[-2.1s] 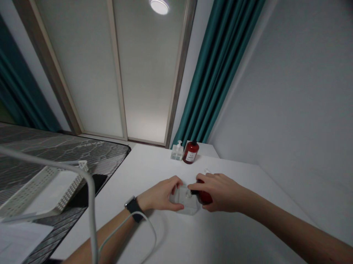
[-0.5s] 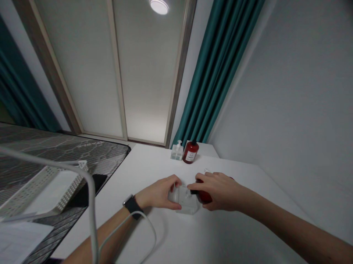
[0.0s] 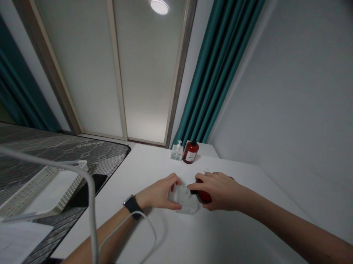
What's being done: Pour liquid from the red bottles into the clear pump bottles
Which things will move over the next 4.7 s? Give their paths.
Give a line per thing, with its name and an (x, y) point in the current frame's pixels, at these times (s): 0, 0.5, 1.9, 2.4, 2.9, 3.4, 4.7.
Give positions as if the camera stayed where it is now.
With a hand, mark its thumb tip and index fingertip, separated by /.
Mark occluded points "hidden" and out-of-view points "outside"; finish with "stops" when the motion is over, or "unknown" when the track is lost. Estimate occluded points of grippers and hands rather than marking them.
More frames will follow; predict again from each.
left hand: (179, 210)/(181, 188) (178, 201)/(181, 187) (178, 193)/(180, 188) (176, 188)/(179, 188) (177, 187)/(179, 189) (177, 188)/(179, 190) (179, 190)/(179, 189)

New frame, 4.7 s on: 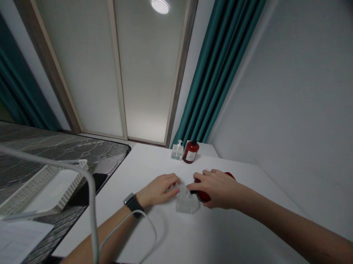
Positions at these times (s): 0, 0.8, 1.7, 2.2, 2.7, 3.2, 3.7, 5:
red bottle with white label: (211, 190) (211, 189) (204, 173) (178, 166) stops
black bottle cap: hidden hidden hidden hidden (197, 176) (197, 176) (198, 175) (190, 153)
left hand: (179, 189)/(180, 188) (180, 188)/(180, 189) (177, 178)/(179, 178) (173, 176)/(175, 161) (171, 175)/(174, 162) (171, 173)/(175, 159) (171, 173)/(175, 159) (178, 163)/(182, 147)
right hand: (203, 201)/(191, 191) (203, 200)/(190, 190) (196, 175)/(199, 153) (176, 168)/(182, 148) (196, 162)/(196, 151) (206, 176)/(200, 168) (198, 176)/(194, 171) (191, 152)/(190, 154)

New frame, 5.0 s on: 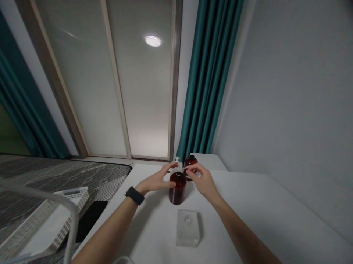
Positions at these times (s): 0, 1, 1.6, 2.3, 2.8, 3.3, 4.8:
red bottle with white label: (177, 188) (180, 189) (180, 189) (180, 189) (180, 189) (180, 189) (183, 182)
left hand: (175, 185)/(179, 165) (180, 190)/(180, 179) (180, 190)/(180, 178) (181, 191)/(180, 178) (181, 190)/(180, 178) (180, 190)/(180, 177) (186, 178)/(179, 175)
right hand: (187, 171)/(187, 172) (186, 178)/(180, 177) (183, 178)/(182, 178) (183, 178)/(183, 179) (185, 179)/(182, 177) (188, 172)/(182, 170) (180, 192)/(182, 168)

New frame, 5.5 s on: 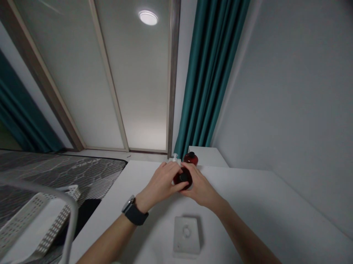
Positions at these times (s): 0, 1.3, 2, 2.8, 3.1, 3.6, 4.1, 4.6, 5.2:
red bottle with white label: (182, 181) (177, 193) (181, 188) (205, 169) stops
black bottle cap: (183, 177) (180, 178) (184, 174) (209, 158) stops
white pump head: hidden hidden hidden (213, 191) (213, 191) (213, 191) (213, 191) (209, 197) (190, 219)
left hand: (186, 182)/(180, 178) (182, 180)/(183, 177) (177, 172)/(180, 170) (173, 185)/(172, 190) (170, 190)/(170, 194) (181, 199)/(183, 200) (179, 260)/(184, 212) (180, 250)/(184, 223) (181, 252)/(185, 218)
right hand: (180, 190)/(179, 164) (183, 194)/(183, 162) (185, 188)/(183, 163) (208, 166)/(208, 155) (206, 165)/(207, 154) (210, 167)/(216, 154) (211, 191)/(209, 184) (212, 188)/(206, 182) (194, 221)/(191, 210)

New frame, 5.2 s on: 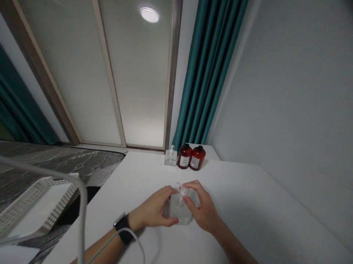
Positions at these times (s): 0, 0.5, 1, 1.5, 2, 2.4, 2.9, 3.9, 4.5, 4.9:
white pump head: (183, 191) (180, 197) stops
left hand: (175, 223)/(179, 197) (174, 220)/(176, 198) (174, 220)/(178, 196) (173, 220)/(177, 198) (173, 220)/(177, 197) (173, 220)/(177, 197) (174, 222)/(177, 195) (168, 215)/(172, 197) stops
right hand: (186, 196)/(184, 187) (183, 204)/(177, 195) (184, 207)/(181, 178) (183, 209)/(180, 180) (183, 210)/(179, 180) (184, 210)/(180, 180) (185, 208)/(181, 179) (182, 206)/(180, 179) (183, 207)/(179, 182) (186, 207)/(179, 183)

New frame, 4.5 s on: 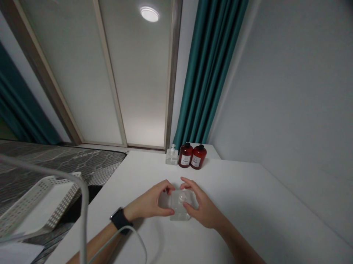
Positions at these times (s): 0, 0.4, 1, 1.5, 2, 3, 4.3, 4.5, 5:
clear square pump bottle: (179, 205) (180, 205) (180, 205) (180, 205) (179, 205) (180, 201) (195, 183) (203, 183) (229, 180)
clear square pump bottle: (172, 156) (172, 156) (172, 156) (172, 156) (172, 156) (171, 155) (179, 179) (188, 179) (218, 175)
white pump head: (182, 197) (182, 196) (181, 196) (181, 196) (180, 196) (180, 195) (195, 177) (203, 177) (230, 175)
left hand: (172, 213)/(174, 194) (172, 213)/(174, 194) (172, 213)/(173, 195) (174, 214)/(173, 195) (175, 215)/(172, 195) (172, 159)/(170, 149) (179, 187)/(179, 171) (187, 188)/(187, 172) (217, 184)/(215, 169)
right hand: (185, 204)/(181, 179) (188, 204)/(181, 181) (186, 201)/(180, 180) (184, 202)/(179, 182) (184, 201)/(177, 183) (183, 210)/(178, 183) (194, 184)/(192, 173) (203, 185)/(200, 174) (232, 181)/(229, 173)

